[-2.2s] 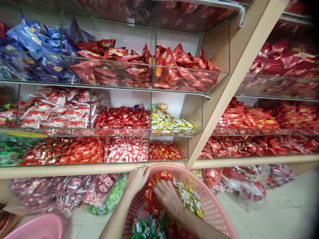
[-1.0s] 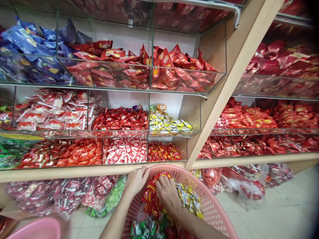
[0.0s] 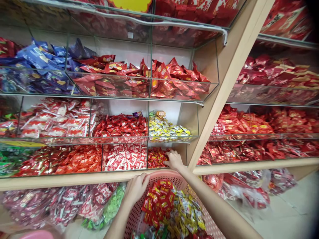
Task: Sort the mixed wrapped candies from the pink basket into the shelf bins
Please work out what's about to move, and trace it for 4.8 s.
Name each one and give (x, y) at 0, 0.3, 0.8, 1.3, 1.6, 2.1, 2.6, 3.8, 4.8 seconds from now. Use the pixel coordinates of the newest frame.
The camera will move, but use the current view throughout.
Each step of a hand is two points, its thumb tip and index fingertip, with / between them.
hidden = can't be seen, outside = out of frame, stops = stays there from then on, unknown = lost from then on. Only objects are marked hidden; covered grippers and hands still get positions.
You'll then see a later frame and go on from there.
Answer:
pink perforated plastic basket: (172, 211) (172, 212) (174, 213) (174, 214) (175, 214) (178, 216) (178, 217) (177, 217) (175, 215)
right hand: (165, 161)/(166, 156) (164, 163)/(165, 157) (165, 164)/(163, 154) (171, 156)/(170, 159) (174, 166)/(174, 169) (176, 191)/(174, 193) (174, 194)/(172, 196) (174, 195)/(169, 193) (162, 163)/(161, 163)

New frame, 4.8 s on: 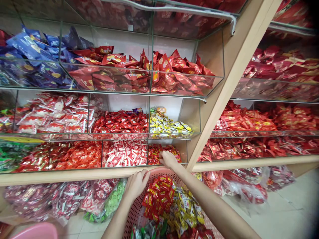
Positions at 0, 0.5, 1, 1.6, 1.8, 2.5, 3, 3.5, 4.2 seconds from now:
small red and yellow wrapped candy: (161, 155) (164, 154) (165, 170) (168, 177) hidden hidden hidden hidden hidden
right hand: (162, 160)/(161, 160) (167, 155)/(164, 157) (167, 168)/(166, 172) (171, 177)/(168, 178) (168, 178)/(167, 180) (163, 178)/(164, 180) (166, 172)/(165, 172) (162, 151)/(161, 147) (164, 155)/(161, 153)

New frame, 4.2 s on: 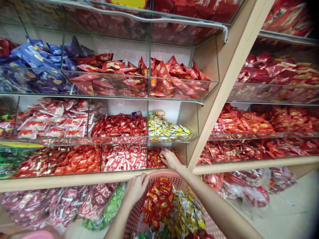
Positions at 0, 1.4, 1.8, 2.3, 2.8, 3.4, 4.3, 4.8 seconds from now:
pink perforated plastic basket: (173, 211) (178, 216) (178, 216) (178, 216) (178, 217) (178, 217) (173, 212) (173, 212)
right hand: (164, 158)/(161, 156) (166, 202)/(161, 193) (168, 198)/(168, 190) (167, 203)/(169, 197) (169, 203)/(170, 197) (168, 199)/(171, 197) (157, 162)/(160, 161) (159, 160)/(160, 163)

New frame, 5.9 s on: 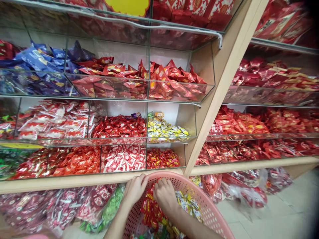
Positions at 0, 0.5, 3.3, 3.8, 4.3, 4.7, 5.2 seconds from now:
pink perforated plastic basket: (176, 212) (176, 211) hidden (161, 224) (161, 228) (160, 212) (158, 201)

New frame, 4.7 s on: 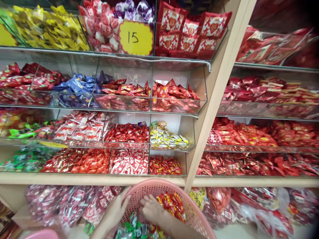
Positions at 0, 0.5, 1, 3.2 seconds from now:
pink perforated plastic basket: (159, 216) (158, 205) (156, 202) hidden

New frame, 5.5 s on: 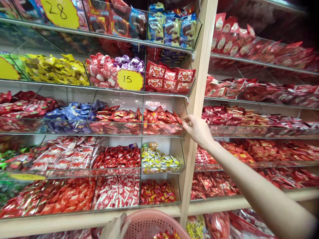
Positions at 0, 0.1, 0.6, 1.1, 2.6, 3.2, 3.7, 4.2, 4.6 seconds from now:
pink perforated plastic basket: (152, 229) (152, 232) outside outside outside (152, 229) (152, 230) (152, 237) outside
red snack packet: (178, 120) (179, 120) (176, 116) (181, 115) hidden hidden hidden outside outside
red snack packet: hidden hidden hidden hidden hidden (170, 119) (170, 119) (174, 115) (163, 136)
right hand: (185, 123)/(184, 122) (181, 118)/(182, 118) (177, 117)/(179, 115) (181, 116)/(180, 115) outside (174, 120)/(172, 119) (171, 118)/(171, 119) (177, 112)/(177, 114) (169, 136)/(169, 136)

